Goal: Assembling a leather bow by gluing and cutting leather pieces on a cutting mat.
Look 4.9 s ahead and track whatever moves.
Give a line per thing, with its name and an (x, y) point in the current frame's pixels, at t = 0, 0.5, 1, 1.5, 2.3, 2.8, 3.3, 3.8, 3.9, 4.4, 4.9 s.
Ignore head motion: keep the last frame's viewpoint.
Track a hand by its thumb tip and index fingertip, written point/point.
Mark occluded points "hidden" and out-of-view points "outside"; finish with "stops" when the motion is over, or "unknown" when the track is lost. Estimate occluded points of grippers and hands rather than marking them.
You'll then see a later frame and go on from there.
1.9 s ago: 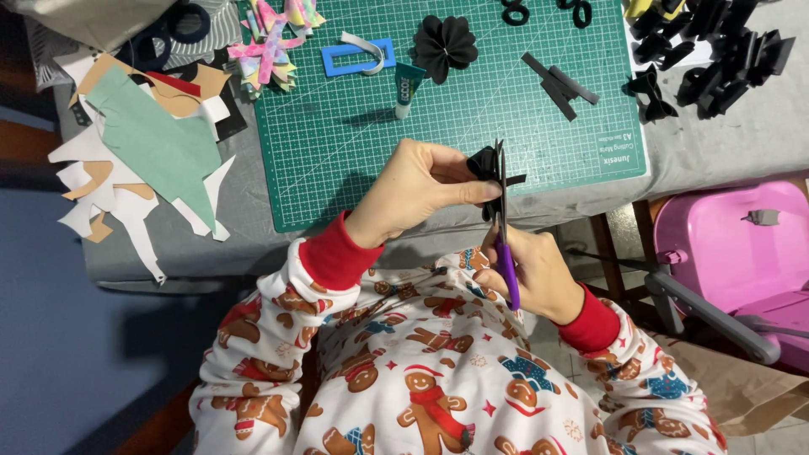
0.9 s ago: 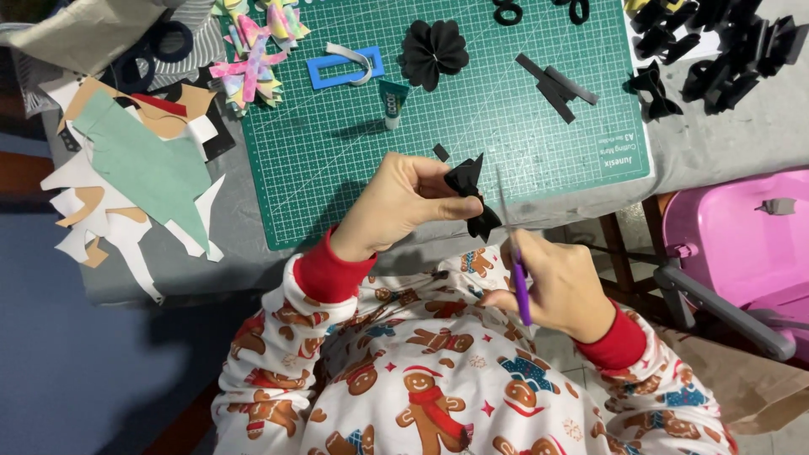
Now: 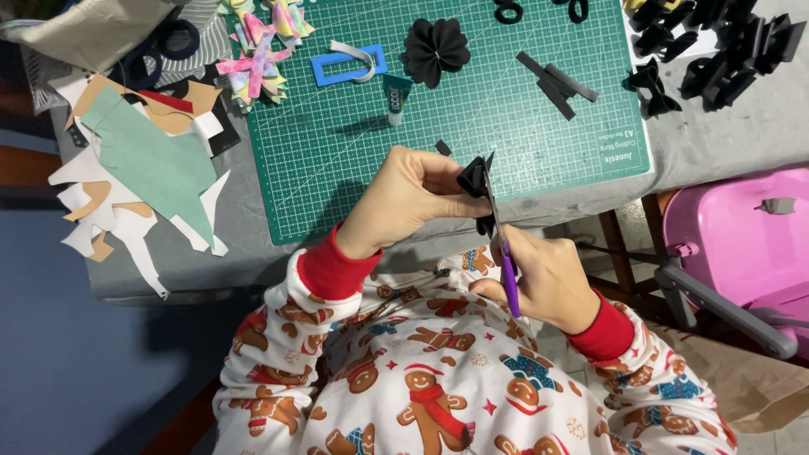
black leather bow: (479, 195) (477, 195) (466, 207) (467, 205) (471, 193) (471, 185) (471, 184) (473, 179) (475, 178) (478, 171) (479, 170)
purple-handled scissors: (501, 236) (506, 236) (509, 146) stops
left hand: (479, 208)/(486, 189) (478, 207)/(480, 193) (461, 218)/(468, 203) (462, 216)/(465, 199) (458, 203)/(467, 181) (460, 191)/(455, 179) (458, 185)/(455, 171) (460, 181)/(458, 169) (461, 179)/(459, 167) stops
right hand: (470, 290)/(505, 253) (479, 281)/(507, 254) (563, 188)/(566, 151) (488, 209)/(493, 197) (489, 198)/(494, 184) (486, 188)/(488, 176) (483, 185)/(488, 168) (486, 180)/(506, 163) (487, 177)/(511, 163) (484, 178)/(516, 168) (485, 175)/(516, 168)

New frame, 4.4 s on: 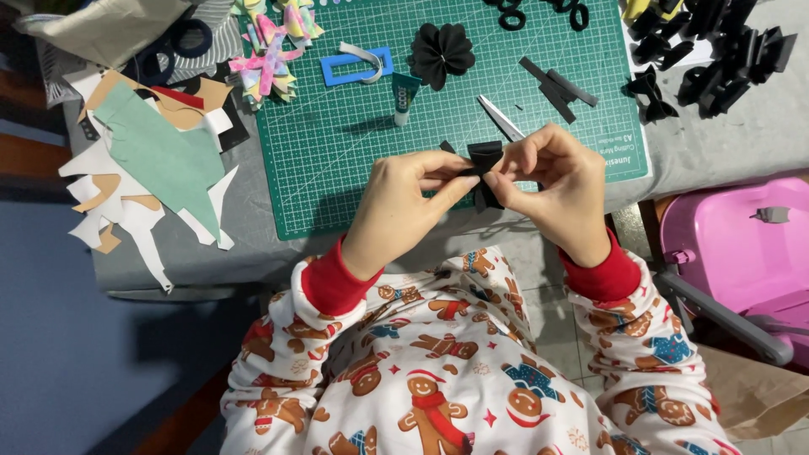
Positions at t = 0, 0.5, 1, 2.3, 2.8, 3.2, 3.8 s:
black leather bow: (485, 172) (486, 171) (485, 172) (494, 185) (494, 190) (495, 198) (491, 212)
left hand: (472, 180)/(473, 161) (473, 176)/(470, 164) (467, 178)/(468, 169) (478, 192)/(488, 172) (481, 200)/(493, 180) (489, 207)/(495, 193) (486, 217)/(489, 208)
right hand: (491, 179)/(522, 169) (492, 176)/(522, 169) (490, 178)/(522, 172) (502, 188)/(544, 180) (505, 198)/(544, 200) (506, 200)/(541, 199) (504, 214)/(547, 215)

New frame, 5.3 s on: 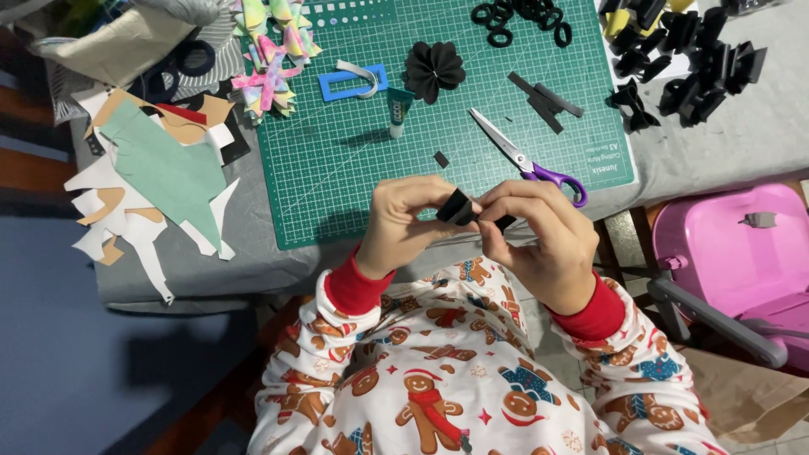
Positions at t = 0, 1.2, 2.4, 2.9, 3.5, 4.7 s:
black leather bow: (473, 214) (408, 238) (418, 243) (419, 241) stops
teal glue tube: (398, 109) (439, 100) (497, 176) (479, 190) stops
left hand: (472, 228)/(471, 209) (406, 237)/(406, 238) (408, 243)/(415, 241) (406, 244)/(417, 243) (407, 244)/(419, 244) (407, 238)/(423, 247)
right hand: (480, 217)/(492, 209) (427, 113)/(429, 93) (522, 160)/(508, 163) (501, 174)/(494, 180) (488, 182)/(489, 182) (489, 185)/(490, 185)

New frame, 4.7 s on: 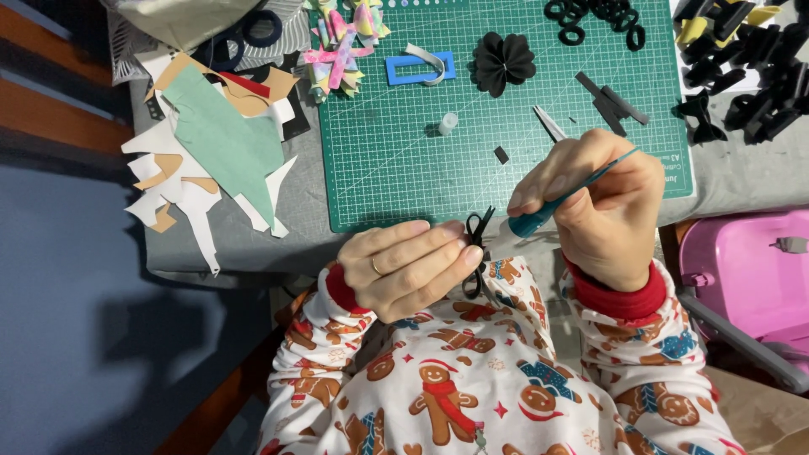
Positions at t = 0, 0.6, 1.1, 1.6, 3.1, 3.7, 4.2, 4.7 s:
black leather bow: (478, 252) (478, 251) (479, 251) (478, 251) (441, 227) (451, 229) (465, 235) (466, 234)
teal glue tube: (552, 206) (564, 212) (562, 207) (577, 179) (460, 111) stops
left hand: (457, 243)/(477, 256) (463, 255)/(477, 255) (465, 254)/(479, 257) (469, 257)/(478, 257) (448, 235)/(443, 226) (455, 237)/(454, 223) (471, 249)/(465, 232) (475, 249)/(467, 227)
right hand: (568, 201)/(561, 197) (574, 208)/(566, 206) (575, 203)/(569, 198) (593, 153)/(590, 164) (459, 125)/(477, 94) (482, 150)/(512, 97) (484, 243)/(488, 216) (481, 240)/(487, 219)

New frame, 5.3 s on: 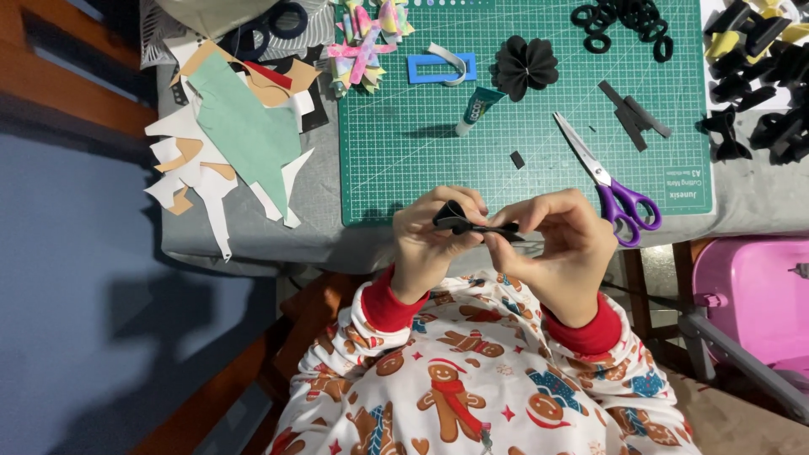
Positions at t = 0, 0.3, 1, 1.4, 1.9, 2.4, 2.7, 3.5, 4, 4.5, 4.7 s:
black leather bow: (477, 226) (474, 227) (473, 231) (454, 212) (465, 217) (478, 237) (479, 236) (487, 241) stops
small black leather scrap: (517, 159) (517, 159) (517, 159) (517, 159) (517, 159) (511, 156) (515, 175) (504, 241) stops
left hand: (483, 241)/(477, 224) (479, 242)/(477, 225) (475, 243)/(484, 231) (455, 221)/(461, 216) (469, 226)/(476, 220) (481, 251)/(487, 243) (484, 249)/(489, 242) (489, 246)/(493, 230) (499, 249)/(497, 232) (498, 244)/(496, 230) (501, 250)/(497, 229)
right hand: (491, 238)/(527, 220) (489, 243)/(532, 237) (486, 247)/(521, 263) (589, 180)/(605, 170) (515, 162)/(527, 155) (514, 165)/(519, 151) (518, 185)/(516, 174) (513, 255)/(567, 264) (514, 254)/(556, 270) (509, 253)/(556, 260) (510, 252)/(556, 261)

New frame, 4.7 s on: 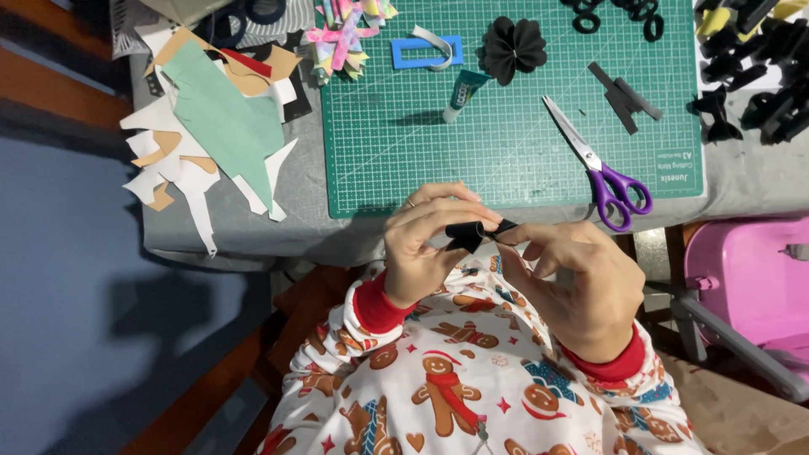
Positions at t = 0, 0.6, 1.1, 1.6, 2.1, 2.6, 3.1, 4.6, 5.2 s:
black leather bow: (482, 233) (475, 231) (460, 208) (429, 179) stops
small black leather scrap: (496, 239) (492, 235) (502, 185) (508, 151) (508, 151) (508, 151) hidden hidden hidden
left hand: (493, 244)/(489, 223) (485, 233)/(484, 220) (469, 212)/(466, 199) (433, 183)/(436, 173) (436, 183)/(438, 173) (436, 184)/(438, 174) (428, 185)/(431, 171) (430, 187)/(434, 183) (430, 188)/(435, 183)
right hand: (503, 246)/(549, 256) (500, 243)/(538, 247) (523, 210)/(546, 214) (577, 115)/(585, 106) (574, 100)/(592, 98) (501, 210)/(499, 200) (472, 272)/(459, 221) (485, 166)/(497, 181) (486, 161)/(503, 182)

